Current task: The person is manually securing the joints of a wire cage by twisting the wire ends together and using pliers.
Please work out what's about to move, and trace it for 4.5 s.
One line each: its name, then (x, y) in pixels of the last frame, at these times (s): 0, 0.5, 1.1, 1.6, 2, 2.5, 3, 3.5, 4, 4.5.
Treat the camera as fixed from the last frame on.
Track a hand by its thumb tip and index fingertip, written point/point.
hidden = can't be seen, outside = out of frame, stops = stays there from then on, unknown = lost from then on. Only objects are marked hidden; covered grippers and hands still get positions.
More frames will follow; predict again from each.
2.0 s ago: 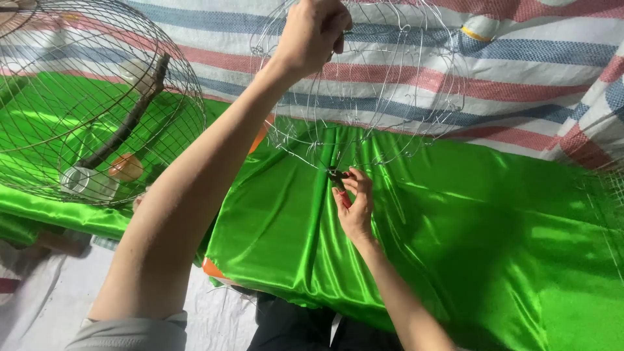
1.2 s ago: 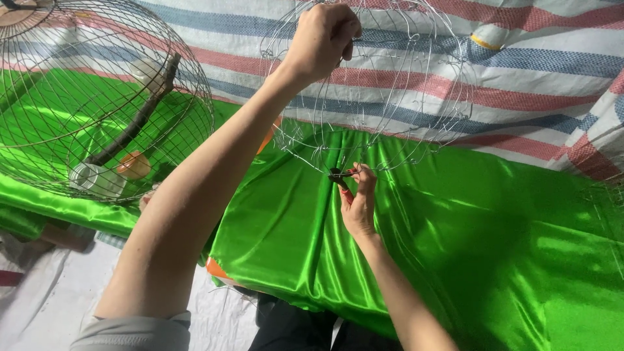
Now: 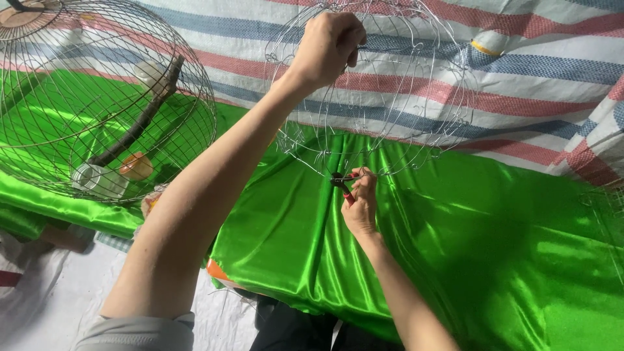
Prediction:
red-handled pliers: (347, 184) (346, 184) (347, 185) (351, 190) (351, 190) (393, 224) (425, 245) (432, 251) (429, 265) (429, 265)
unfinished silver wire cage: (371, 86) (371, 85) (372, 85) (372, 88) (373, 90) (371, 93) (372, 106) (372, 132) (364, 176) (368, 161)
left hand: (358, 31)/(363, 46) (356, 32)/(362, 48) (356, 32)/(364, 47) (360, 33)/(366, 49) (362, 38)/(368, 55) (361, 63)/(370, 75) (380, 112)/(384, 112) (376, 150)/(380, 149) (365, 177)/(373, 184) (373, 217)/(377, 220)
right hand: (357, 195)/(356, 175) (354, 194)/(355, 172) (356, 197)/(352, 176) (357, 200)/(364, 174) (354, 200)/(358, 178) (397, 236)/(400, 217) (430, 267)/(435, 235) (452, 251)/(453, 228) (470, 258)/(459, 232) (382, 220)/(387, 216)

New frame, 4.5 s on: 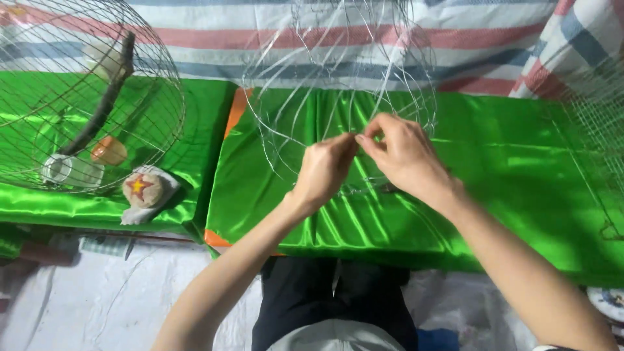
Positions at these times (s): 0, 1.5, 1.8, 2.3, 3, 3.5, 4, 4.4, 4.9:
unfinished silver wire cage: (341, 93) (335, 80) (334, 78) (331, 74) (323, 80) stops
left hand: (354, 149)/(357, 151) (355, 136)/(354, 126) (347, 130)/(348, 126) (339, 125)/(345, 129) (334, 149)/(332, 157) (334, 155)/(336, 160) (337, 155)/(339, 158) (337, 159)/(337, 162) (337, 156)/(337, 162)
right hand: (362, 145)/(366, 143) (364, 104)/(353, 108) (360, 99)/(350, 107) (356, 93)/(347, 106) (399, 70)/(385, 34) (348, 170)/(347, 160) (353, 163)/(353, 164) (383, 107)/(370, 86) (391, 71)/(397, 50)

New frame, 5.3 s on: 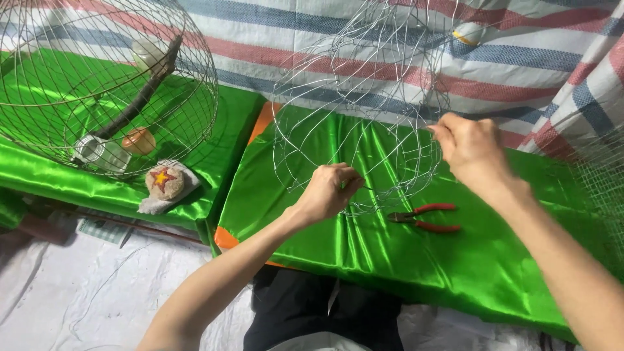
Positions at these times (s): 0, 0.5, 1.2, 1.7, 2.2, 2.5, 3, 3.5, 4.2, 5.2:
left hand: (362, 180)/(360, 187) (359, 184)/(359, 188) (360, 182)/(359, 188) (360, 182)/(357, 190) (358, 177)/(357, 184) (356, 175)/(358, 181) (355, 177)/(357, 183) (358, 179)/(359, 185) (361, 170)/(361, 177) (360, 164)/(360, 171)
right hand: (436, 129)/(438, 143) (422, 135)/(408, 130) (408, 74)/(408, 81) (404, 73)/(401, 77) (423, 131)/(421, 125) (412, 121)/(395, 121) (379, 118)/(368, 123) (376, 133)/(375, 132) (378, 106)/(386, 107) (371, 108)/(377, 111)

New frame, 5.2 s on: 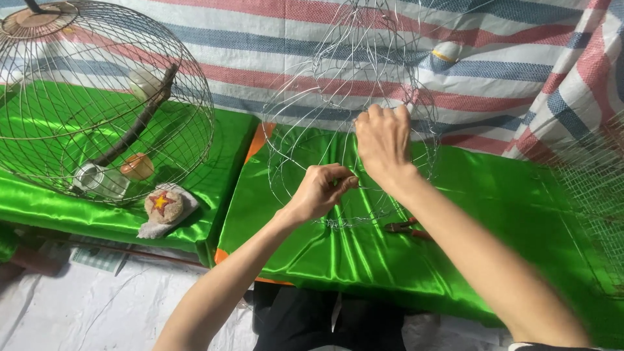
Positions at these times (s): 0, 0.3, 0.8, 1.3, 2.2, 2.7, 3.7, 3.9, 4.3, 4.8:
unfinished silver wire cage: (353, 121) (353, 121) (351, 121) (350, 120) (359, 107) (357, 105) stops
left hand: (355, 179)/(355, 186) (358, 183)/(358, 188) (357, 180)/(358, 186) (360, 175)/(359, 181) (372, 144)/(372, 153) (369, 148)/(371, 153) (362, 152)/(365, 156) (366, 157)/(367, 162) (360, 146)/(362, 152) (358, 145)/(359, 150)
right hand: (362, 126)/(368, 129) (353, 134)/(371, 125) (353, 126)/(368, 139) (387, 126)/(372, 104) (382, 189)/(392, 153) (380, 149)/(377, 130) (377, 118)/(371, 102) (357, 123)/(347, 114) (353, 157)/(344, 153) (361, 153)/(352, 143)

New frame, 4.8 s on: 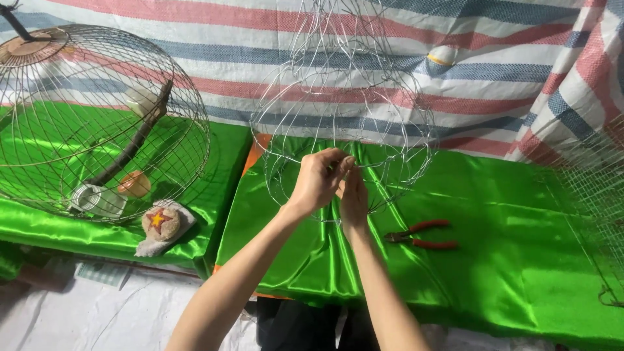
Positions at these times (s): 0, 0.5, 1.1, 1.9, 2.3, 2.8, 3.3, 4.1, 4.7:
unfinished silver wire cage: (343, 119) (343, 122) (336, 122) (336, 134) (337, 134) (339, 135) (338, 136) (334, 137) (333, 136)
left hand: (349, 160)/(351, 165) (356, 164)/(356, 170) (354, 161)/(351, 177) (352, 196)/(354, 196) (344, 216)/(353, 200) (348, 213)/(354, 203) (344, 212)/(351, 208) (347, 252)/(351, 272) (362, 269)/(361, 299)
right hand: (353, 167)/(344, 156) (352, 214)/(342, 213) (339, 236)/(334, 234) (332, 269)/(325, 268) (337, 275)/(328, 269) (368, 230)/(356, 220) (369, 219)/(354, 190) (343, 207)/(347, 180) (343, 202)/(339, 185)

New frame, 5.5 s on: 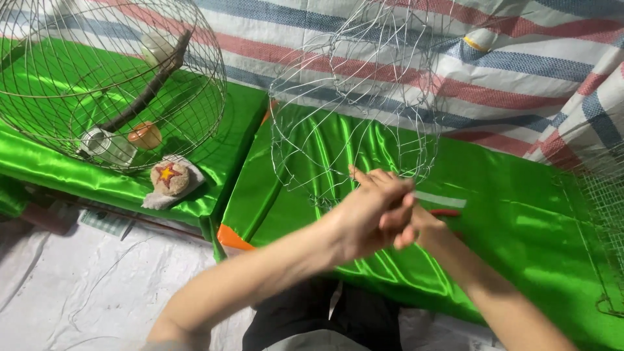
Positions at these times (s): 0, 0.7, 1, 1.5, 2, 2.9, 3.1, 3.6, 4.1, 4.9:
left hand: (410, 174)/(410, 196) (346, 180)/(334, 167) (350, 155)/(337, 139) (353, 156)/(353, 150) (357, 150)/(349, 151) (351, 169)/(345, 162) (352, 171)/(348, 166) (354, 170)/(349, 164) (353, 172)/(349, 167) (354, 173)/(350, 170)
right hand: (364, 215)/(366, 171) (363, 168)/(351, 161) (368, 156)/(362, 151) (358, 156)/(359, 153) (364, 147)/(360, 156) (355, 148)/(352, 158) (358, 148)/(348, 145) (363, 148)/(352, 148) (368, 144)/(357, 141) (373, 132)/(378, 117)

